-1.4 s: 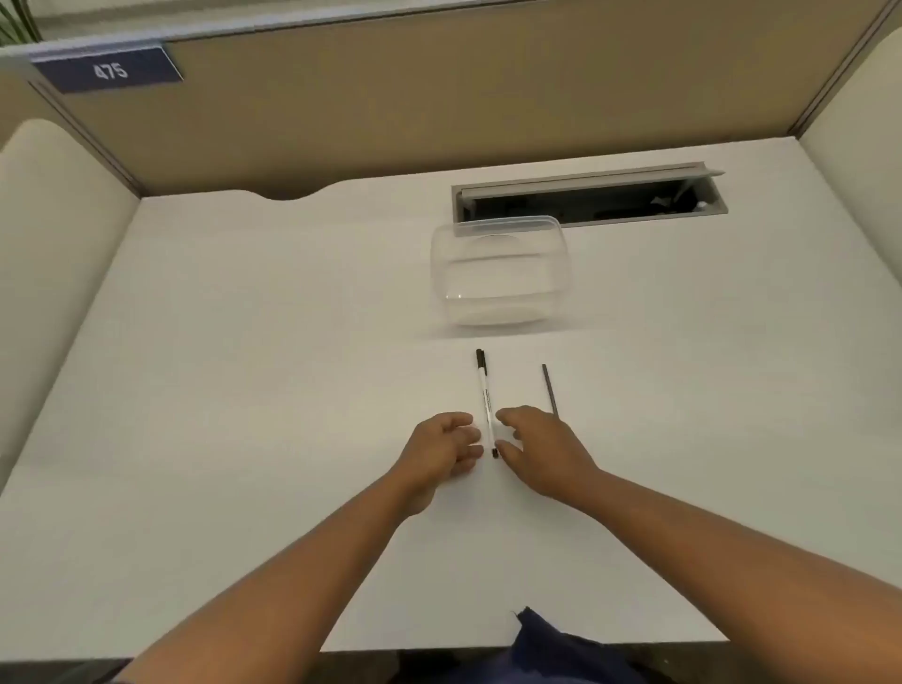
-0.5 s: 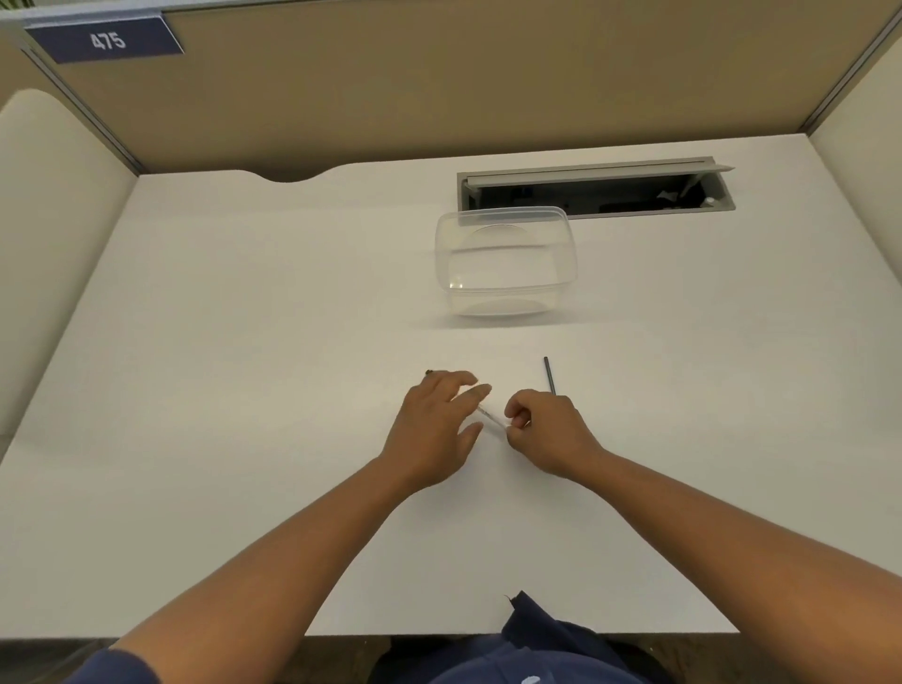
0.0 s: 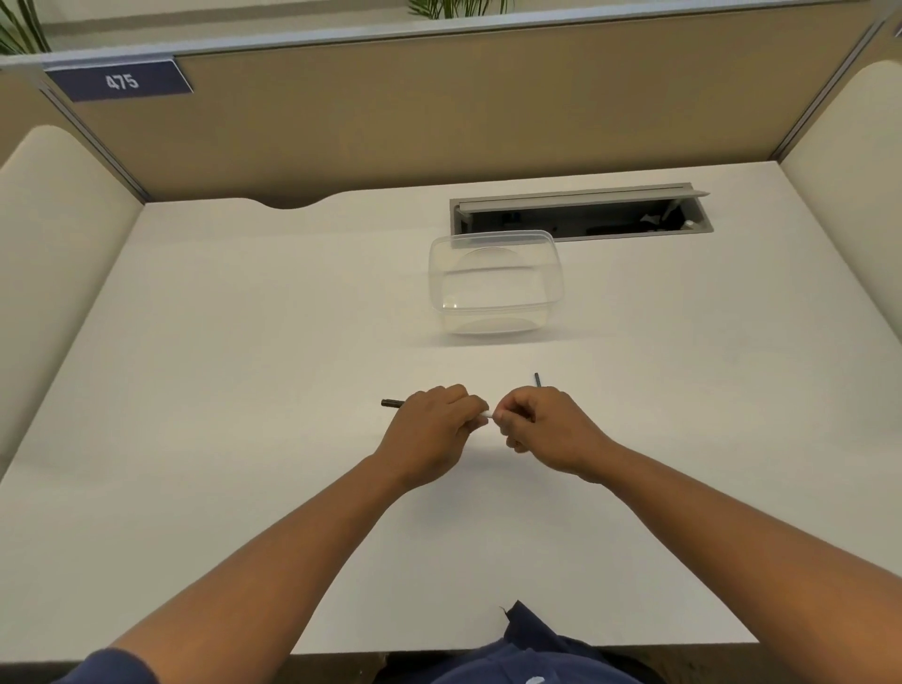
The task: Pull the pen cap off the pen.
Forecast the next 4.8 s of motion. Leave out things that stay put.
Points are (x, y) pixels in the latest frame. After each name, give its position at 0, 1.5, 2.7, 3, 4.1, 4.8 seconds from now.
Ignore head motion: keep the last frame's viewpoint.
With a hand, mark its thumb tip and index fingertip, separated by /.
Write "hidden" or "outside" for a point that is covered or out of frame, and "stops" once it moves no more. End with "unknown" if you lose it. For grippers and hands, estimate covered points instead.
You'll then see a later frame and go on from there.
white pen barrel with black end: (440, 409) (445, 378) (458, 377) (463, 361) (462, 344) (456, 356)
short black pen cap: hidden (511, 409) (523, 394) (526, 390) hidden (518, 374)
left hand: (480, 413)/(478, 413) (491, 391)/(489, 397) (511, 389)/(498, 405) (509, 376)/(503, 381) (515, 360)/(497, 375) (510, 368)/(494, 381)
right hand: (499, 413)/(498, 424) (511, 406)/(513, 426) (526, 392)/(531, 418) (524, 389)/(535, 416) (530, 367)/(527, 384) (526, 374)/(514, 386)

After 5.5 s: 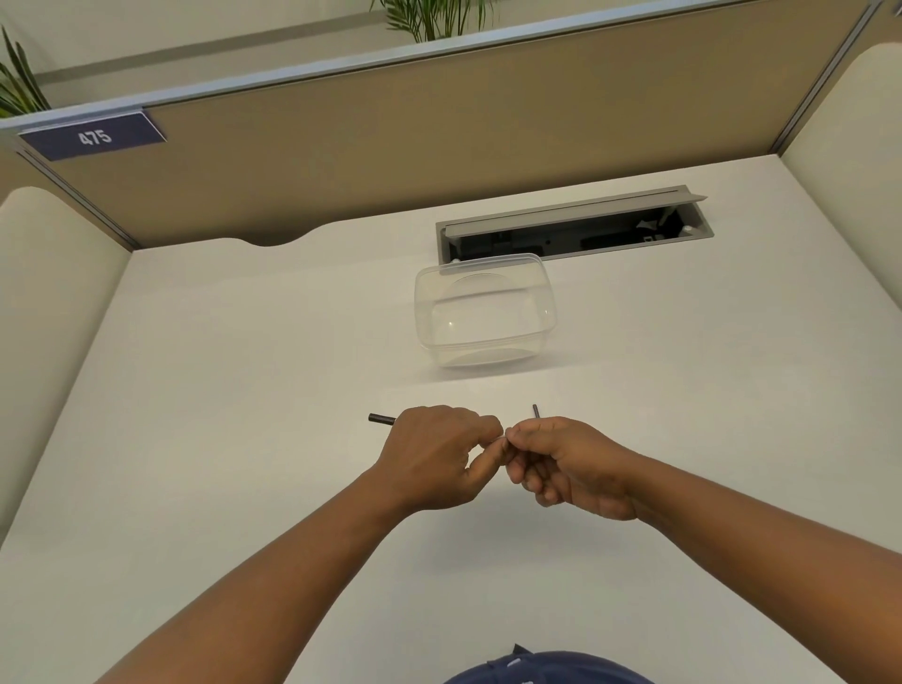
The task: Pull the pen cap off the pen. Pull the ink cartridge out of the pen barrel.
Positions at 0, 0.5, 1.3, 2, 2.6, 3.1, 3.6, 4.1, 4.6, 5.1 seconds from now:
white pen barrel with black end: (438, 427) (442, 443) (538, 474) (552, 456) (561, 485) (556, 460) (561, 478) (559, 476) (562, 461) (559, 467)
left hand: (499, 437)/(481, 450) (506, 435)/(493, 447) (495, 418)/(498, 414) (485, 436)/(486, 459) (484, 441)/(490, 448) (485, 443)/(491, 462) (495, 448)/(499, 457) (494, 445)/(490, 465) (497, 450)/(495, 475) (496, 432)/(499, 452)
right hand: (507, 435)/(500, 460) (508, 430)/(513, 465) (512, 430)/(500, 458) (514, 447)/(541, 467) (519, 449)/(521, 488) (521, 453)/(547, 465) (527, 455)/(535, 486) (520, 454)/(540, 491) (526, 459)/(552, 466) (526, 450)/(528, 473)

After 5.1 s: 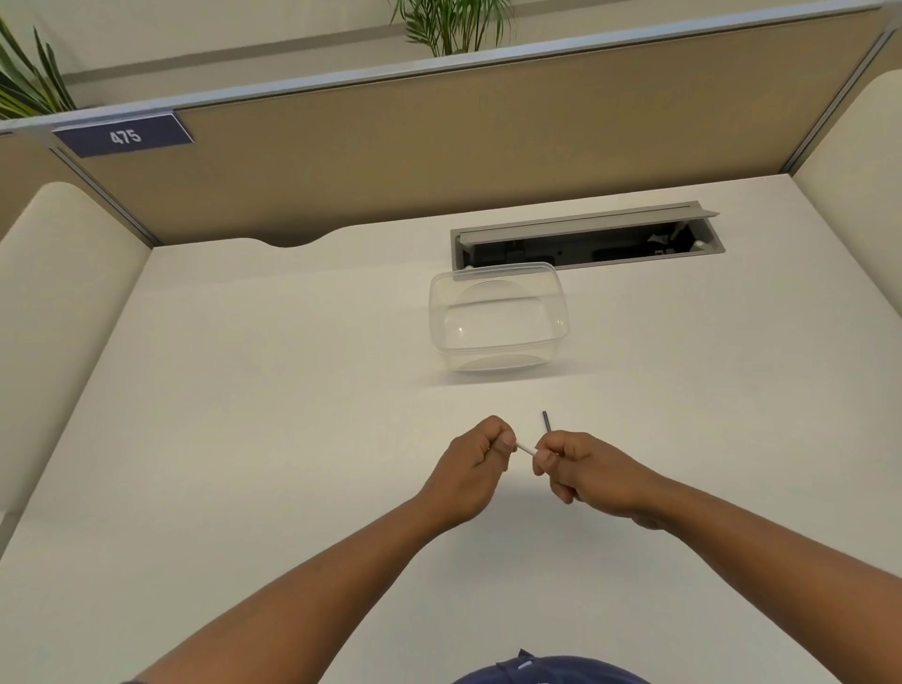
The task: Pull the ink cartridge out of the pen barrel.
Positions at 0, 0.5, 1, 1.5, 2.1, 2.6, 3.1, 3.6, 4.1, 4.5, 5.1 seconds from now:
white pen barrel with black end: (571, 472) (506, 485) (473, 442) (468, 441) (461, 447) (455, 471) (457, 474) (458, 477) (461, 471) (465, 486) (473, 474)
left hand: (508, 435)/(511, 455) (513, 433)/(514, 438) (527, 458)/(524, 458) (517, 460)/(515, 467) (502, 462)/(504, 472) (502, 469)/(496, 490) (503, 462)/(500, 485) (502, 472)/(488, 489) (518, 472)/(502, 490) (521, 484)/(517, 505) (529, 473)/(505, 491)
right hand: (538, 454)/(540, 477) (540, 429)/(536, 450) (546, 463)/(547, 494) (540, 466)/(562, 486) (526, 463)/(550, 484) (518, 469)/(547, 489) (517, 470)/(537, 480) (521, 479)/(549, 494) (536, 474)/(546, 493) (538, 488)/(547, 500) (549, 466)/(567, 503)

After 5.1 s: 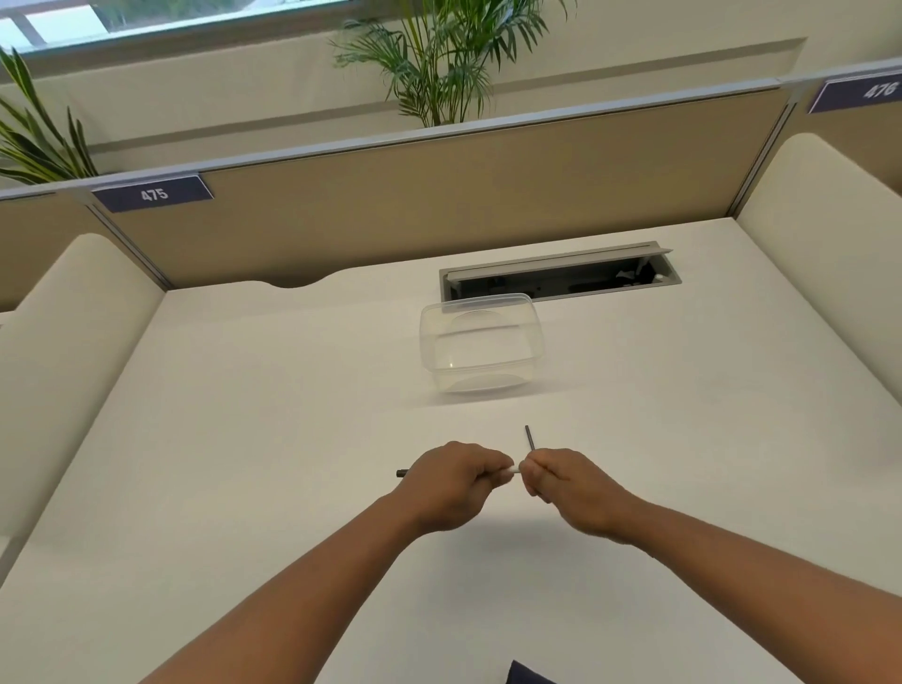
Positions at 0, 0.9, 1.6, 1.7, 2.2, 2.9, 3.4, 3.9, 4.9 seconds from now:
left hand: (508, 468)/(487, 487) (507, 463)/(484, 481) (511, 473)/(502, 485) (513, 472)/(500, 485) (518, 474)/(523, 495) (515, 473)/(531, 486) (512, 468)/(526, 480) (505, 461)/(523, 474) (493, 451)/(507, 454)
right hand: (525, 461)/(541, 493) (531, 461)/(530, 485) (528, 462)/(530, 502) (528, 463)/(536, 506) (533, 477)/(542, 489) (535, 473)/(534, 484) (521, 455)/(536, 497) (523, 460)/(524, 486) (567, 454)/(566, 459)

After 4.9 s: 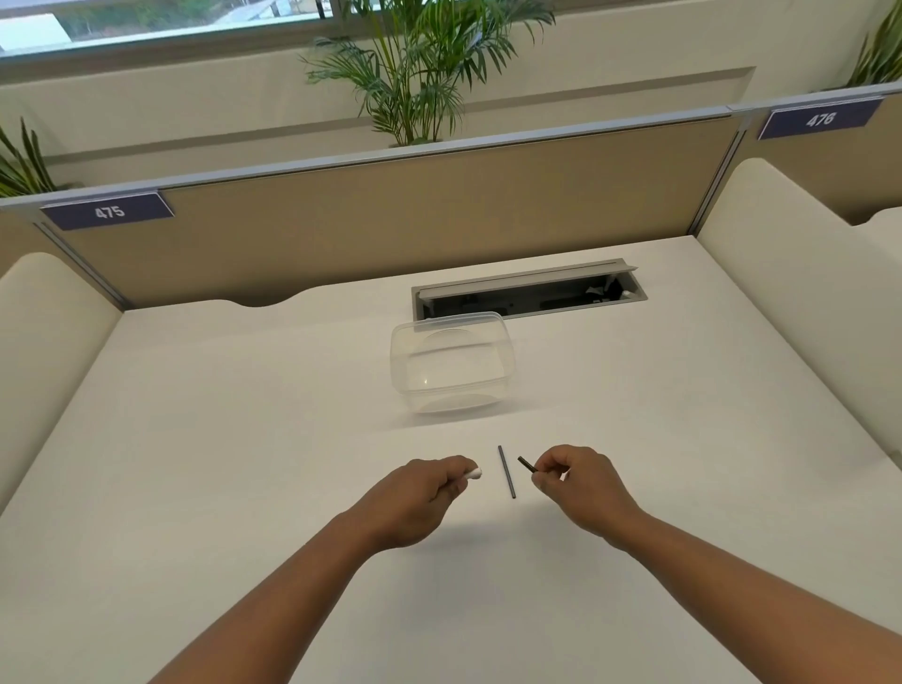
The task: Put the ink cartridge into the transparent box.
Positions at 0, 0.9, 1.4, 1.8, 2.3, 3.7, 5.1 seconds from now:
white pen barrel with black end: (426, 488) (436, 475) (438, 483) (462, 458) (498, 442) (482, 456) (480, 452)
left hand: (463, 477)/(477, 479) (450, 454)/(468, 452) (448, 447)/(464, 443) (438, 437)/(437, 432) (473, 477)/(466, 480) (426, 524)/(420, 453) (478, 494)/(478, 469)
right hand: (538, 476)/(537, 482) (532, 470)/(540, 470) (515, 481)/(520, 469) (476, 516)/(470, 491) (484, 457)/(486, 449) (477, 455)/(484, 458) (472, 456)/(482, 456)

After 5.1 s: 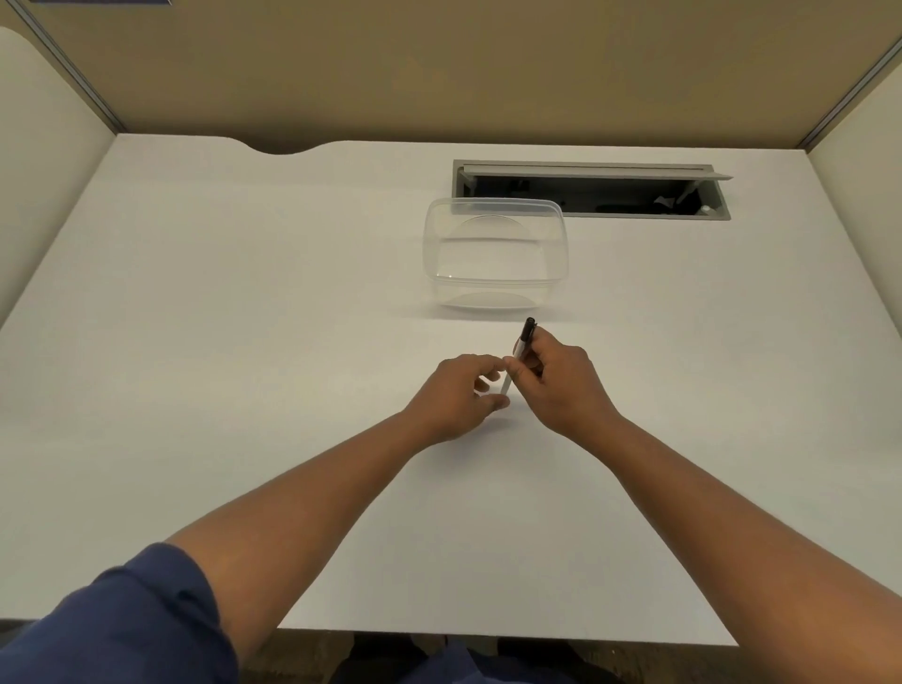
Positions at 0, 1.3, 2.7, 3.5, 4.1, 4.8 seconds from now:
white pen barrel with black end: (517, 357) (461, 378) (425, 380) (443, 353) (445, 351) (435, 359)
thin dark ink cartridge: hidden hidden (529, 369) (494, 261) (490, 271) (495, 265)
left hand: (504, 400)/(508, 375) (496, 408)/(472, 413) (437, 382)/(455, 381) (448, 351)/(474, 339) (451, 348)/(475, 336) (444, 358)/(468, 348)
right hand: (508, 360)/(518, 362) (513, 406)/(514, 418) (535, 366)/(528, 370) (507, 255)/(495, 261) (499, 272)/(490, 270) (524, 303)/(521, 297)

